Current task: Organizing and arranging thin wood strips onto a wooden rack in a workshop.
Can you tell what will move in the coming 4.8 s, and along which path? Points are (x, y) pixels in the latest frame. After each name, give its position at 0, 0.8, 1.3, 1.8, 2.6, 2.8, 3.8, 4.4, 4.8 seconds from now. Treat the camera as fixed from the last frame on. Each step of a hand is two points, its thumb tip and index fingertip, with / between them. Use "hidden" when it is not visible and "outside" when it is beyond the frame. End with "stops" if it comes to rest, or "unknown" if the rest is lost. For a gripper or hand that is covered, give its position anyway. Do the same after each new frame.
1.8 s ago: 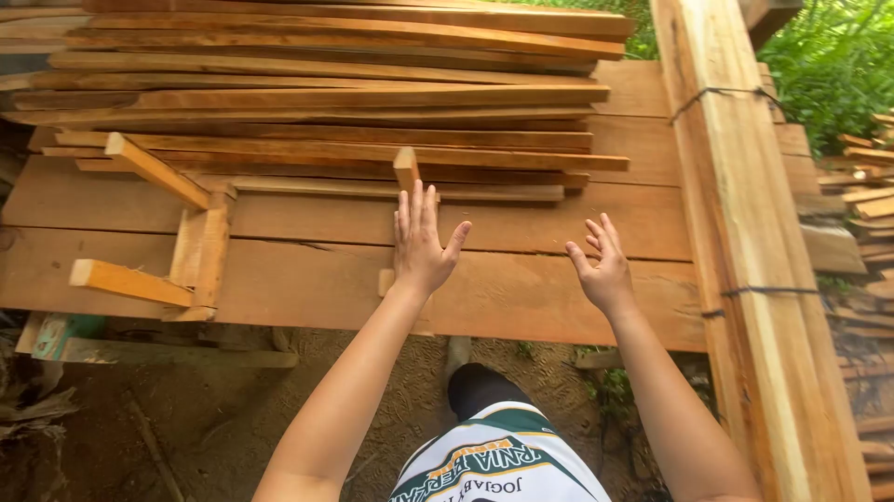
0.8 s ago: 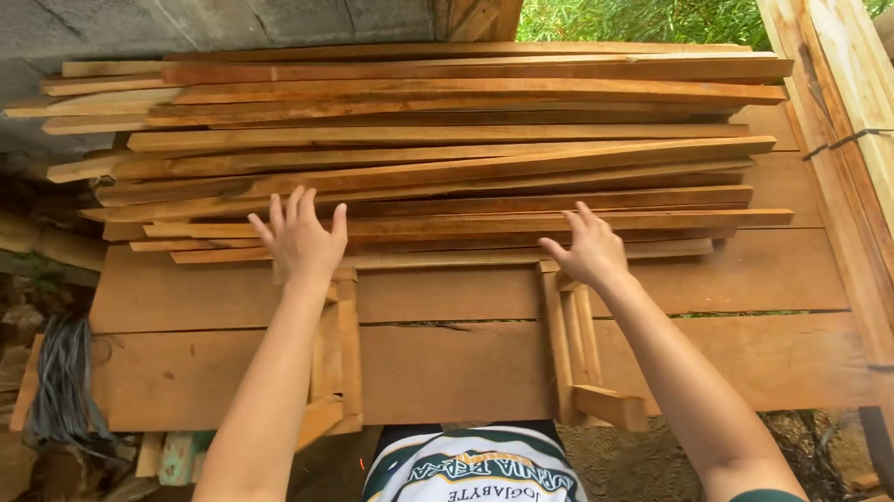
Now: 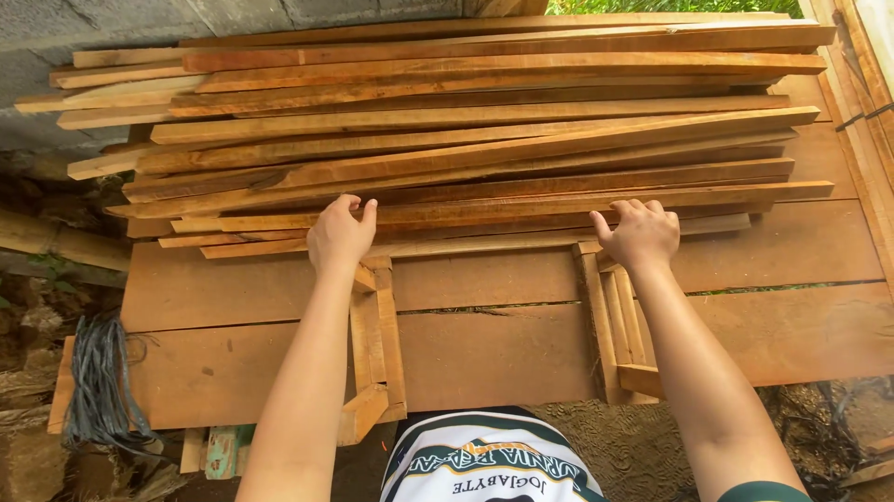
pale wood strip with pointed end: (468, 153) (468, 153) (468, 153) (468, 153) (497, 183) (507, 216) (495, 290) (488, 293) (486, 307)
left hand: (371, 205)/(358, 207) (368, 211)/(355, 216) (369, 212)/(357, 219) (442, 192)/(417, 167) (432, 199)/(416, 175) (473, 228)/(449, 198) (447, 309)/(447, 288) (447, 316)/(431, 288) (443, 331)/(430, 304)
right hand: (597, 217)/(616, 208) (593, 218)/(614, 211) (591, 223)/(608, 214) (535, 173)/(554, 149) (548, 199)/(557, 171) (545, 233)/(549, 201) (497, 305)/(495, 280) (513, 297)/(522, 280) (514, 311)/(522, 294)

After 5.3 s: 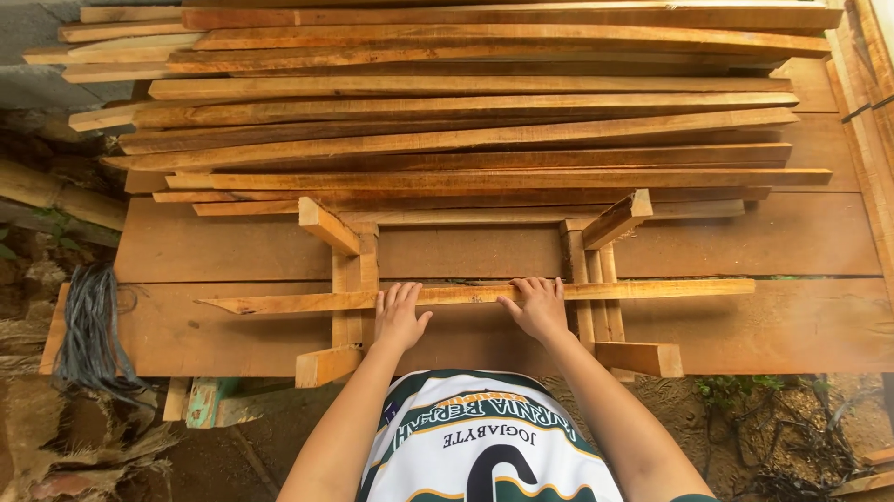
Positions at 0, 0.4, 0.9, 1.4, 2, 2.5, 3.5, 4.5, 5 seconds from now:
pale wood strip with pointed end: (475, 294) (474, 308) (473, 317) (468, 313) (469, 318) (466, 320) (469, 320) stops
left hand: (429, 315)/(418, 287) (428, 331)/(417, 302) (424, 328)/(418, 308) (416, 323)/(412, 304) (425, 328)/(416, 306) (425, 332)/(417, 315) (432, 334)/(421, 312) (438, 331)/(426, 314) (433, 321)/(425, 327)
right hand: (502, 300)/(512, 285) (502, 311)/(513, 296) (502, 324)/(512, 309) (502, 324)/(507, 305) (493, 330)/(499, 306) (496, 327)/(507, 312) (492, 328)/(505, 310) (497, 332)/(515, 323) (495, 333)/(514, 327)

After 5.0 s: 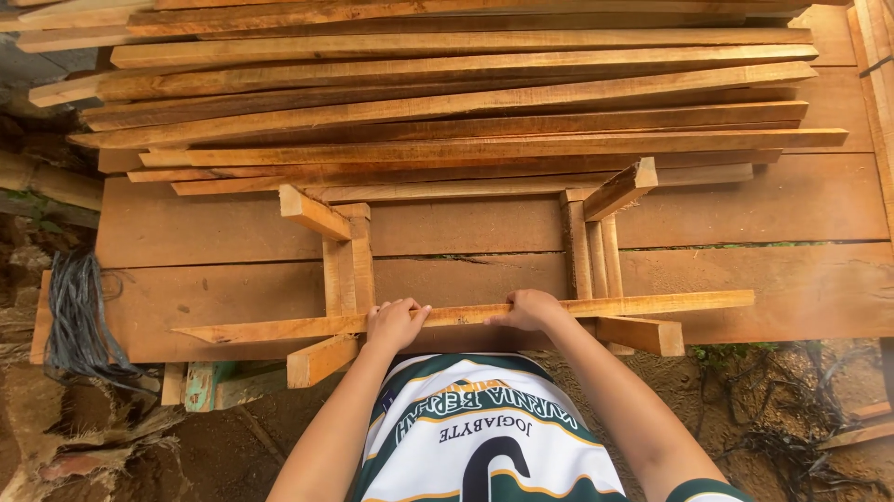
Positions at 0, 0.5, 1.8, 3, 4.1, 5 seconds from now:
reddish square-ended wood strip: hidden outside outside outside outside (454, 89)
long tan wood strip: (447, 105) (447, 105) (457, 104) (466, 188) stops
orange wood strip with angled end: hidden outside outside outside (482, 20) (469, 108)
left hand: (425, 310)/(417, 315) (463, 283)/(451, 282) (399, 110)/(389, 87) (405, 19)/outside (384, 38)/outside (369, 124)/(365, 90)
right hand: (489, 321)/(510, 312) (502, 249)/(517, 234) (533, 106)/(534, 77) (519, 19)/outside (544, 32)/outside (525, 114)/(512, 77)

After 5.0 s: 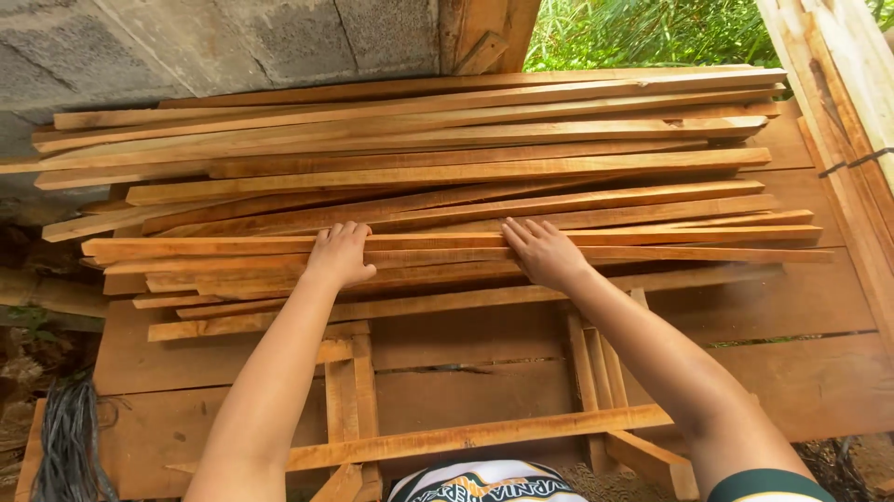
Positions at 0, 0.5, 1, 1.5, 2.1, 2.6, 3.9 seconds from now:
reddish square-ended wood strip: (450, 240) (473, 304) (474, 303) (473, 275) (490, 360) (480, 366) (482, 436)
orange wood strip with angled end: (465, 255) (476, 317) stops
left hand: (368, 269)/(364, 236) (377, 299)/(374, 283) (406, 322)/(402, 301) (395, 288)/(392, 263) (422, 373)/(403, 365) (425, 381)/(414, 359) (444, 455)/(421, 421)
right hand: (518, 259)/(503, 226) (512, 284)/(514, 268) (513, 309)/(522, 295) (516, 273)/(527, 252) (505, 369)/(523, 347) (492, 376)/(502, 353) (497, 435)/(516, 419)

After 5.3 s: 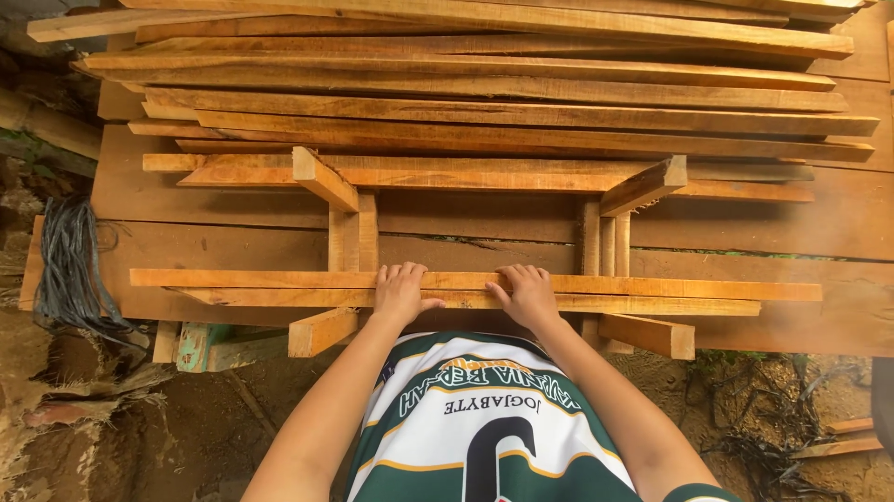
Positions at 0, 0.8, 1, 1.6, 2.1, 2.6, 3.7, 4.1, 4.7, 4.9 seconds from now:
reddish square-ended wood strip: (472, 280) (472, 281) (474, 282) (472, 295) (471, 304) stops
orange wood strip with angled end: (492, 177) (492, 177) (492, 177) (492, 177) (492, 177) (492, 177) (492, 177) (495, 180) (503, 125) (492, 162)
left hand: (441, 304)/(422, 271) (443, 304)/(422, 273) (444, 305)/(423, 273) (427, 308)/(424, 285) (426, 318)/(426, 294) (428, 317)/(424, 297) (465, 285)/(434, 282) (435, 202)/(426, 172) (413, 140)/(414, 107) (405, 177)/(410, 148)
right hand: (489, 285)/(498, 273) (480, 285)/(501, 280) (481, 285)/(502, 280) (492, 307)/(498, 287) (500, 319)/(499, 296) (495, 321)/(492, 297) (487, 275)/(496, 278) (517, 204)/(526, 168) (557, 145)/(562, 112) (570, 177)/(570, 146)

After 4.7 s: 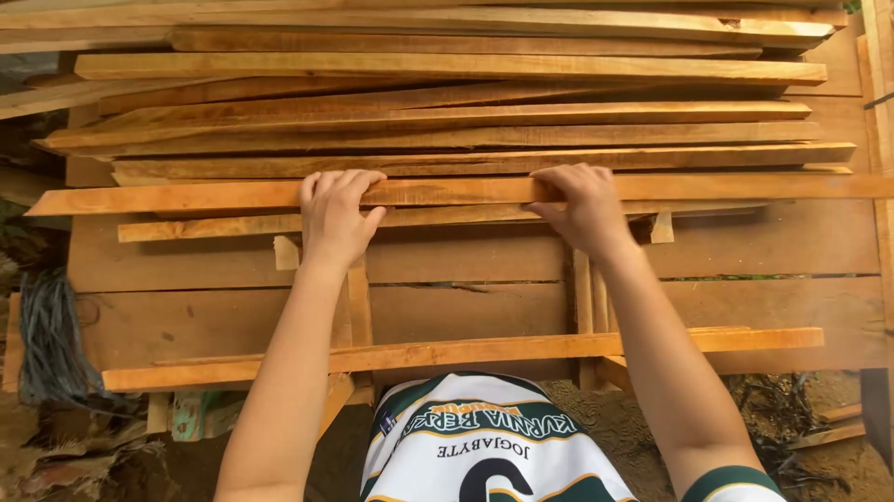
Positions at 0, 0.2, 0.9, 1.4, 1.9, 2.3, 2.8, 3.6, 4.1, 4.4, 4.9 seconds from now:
reddish square-ended wood strip: (465, 350) (465, 350) (465, 350) (462, 354) (458, 280) (456, 289) stops
orange wood strip with angled end: (475, 190) (465, 239) (468, 307) (472, 323) (472, 323) (469, 329) (473, 340) stops
left hand: (382, 213)/(380, 180) (374, 266)/(378, 233) (403, 321)/(394, 304) (434, 371)/(425, 351) (420, 289)/(415, 269) (430, 340)/(420, 320) (435, 353)/(419, 330) (439, 363)/(417, 332) stops
right hand: (532, 208)/(535, 176) (546, 253)/(544, 222) (488, 314)/(492, 298) (488, 371)/(492, 343) (480, 290)/(482, 261) (481, 328)/(496, 318) (474, 351)/(499, 338) (477, 343)/(484, 327) (469, 349)/(480, 328) (465, 345)/(478, 333) (450, 355)/(480, 337)

